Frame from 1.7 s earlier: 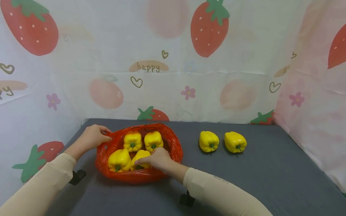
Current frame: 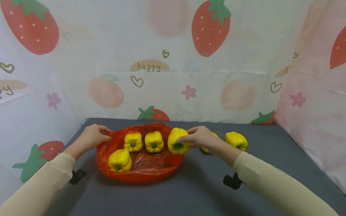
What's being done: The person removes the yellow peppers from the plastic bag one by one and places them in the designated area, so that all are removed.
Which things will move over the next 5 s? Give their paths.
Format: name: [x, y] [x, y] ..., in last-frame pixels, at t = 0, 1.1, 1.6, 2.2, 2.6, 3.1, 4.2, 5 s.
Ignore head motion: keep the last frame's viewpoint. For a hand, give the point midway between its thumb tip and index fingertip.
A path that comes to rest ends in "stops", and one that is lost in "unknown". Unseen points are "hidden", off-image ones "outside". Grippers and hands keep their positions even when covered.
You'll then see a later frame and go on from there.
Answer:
yellow bell pepper: [178, 141] [208, 138] [220, 135] [235, 132] [244, 131] [253, 132] [264, 140] [262, 144]
right hand: [178, 134] [205, 131] [217, 128] [230, 126] [239, 125] [247, 126] [258, 135] [257, 137]

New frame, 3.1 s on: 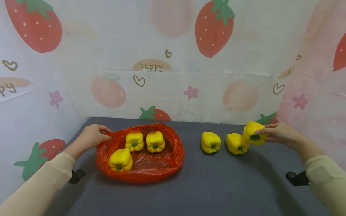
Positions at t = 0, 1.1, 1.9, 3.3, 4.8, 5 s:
yellow bell pepper: [255, 133] [266, 142] [263, 146] stops
right hand: [249, 127] [259, 137] [258, 139] [259, 120] [178, 132] [170, 136]

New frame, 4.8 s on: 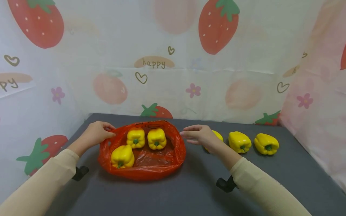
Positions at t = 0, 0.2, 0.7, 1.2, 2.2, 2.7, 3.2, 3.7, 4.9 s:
yellow bell pepper: [123, 157] [123, 157] [123, 157] [123, 157] [123, 157] [123, 157] [125, 156] [133, 151] [184, 150]
right hand: [180, 130] [172, 133] [153, 141] [135, 147] [130, 151] [131, 150] [134, 148] [141, 144] [188, 146]

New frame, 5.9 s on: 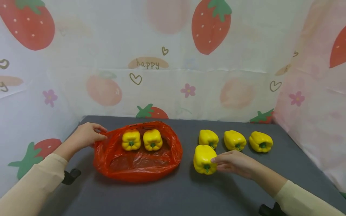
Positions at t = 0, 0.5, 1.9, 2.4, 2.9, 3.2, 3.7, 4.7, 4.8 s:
yellow bell pepper: [205, 160] [211, 164] stops
right hand: [208, 156] [213, 160] [216, 151] [198, 134] [174, 132] [164, 132] [159, 134] stops

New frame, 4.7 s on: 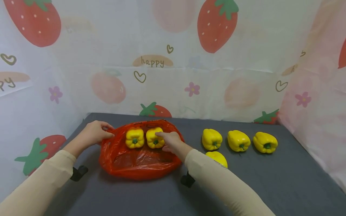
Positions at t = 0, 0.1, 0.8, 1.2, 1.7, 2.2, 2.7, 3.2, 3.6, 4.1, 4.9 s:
yellow bell pepper: [155, 138] [156, 138] [154, 140] [163, 139] [176, 135] [188, 136] [201, 139] [212, 140] [222, 143] [235, 147] [245, 161]
right hand: [161, 132] [160, 132] [161, 135] [171, 134] [182, 131] [193, 132] [205, 136] [215, 138] [225, 141] [238, 146] [247, 158]

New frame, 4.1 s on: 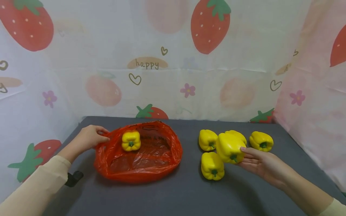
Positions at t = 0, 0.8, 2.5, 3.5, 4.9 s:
yellow bell pepper: [230, 148] [241, 161] [244, 165] stops
right hand: [234, 146] [243, 157] [250, 150] [161, 130] [139, 132]

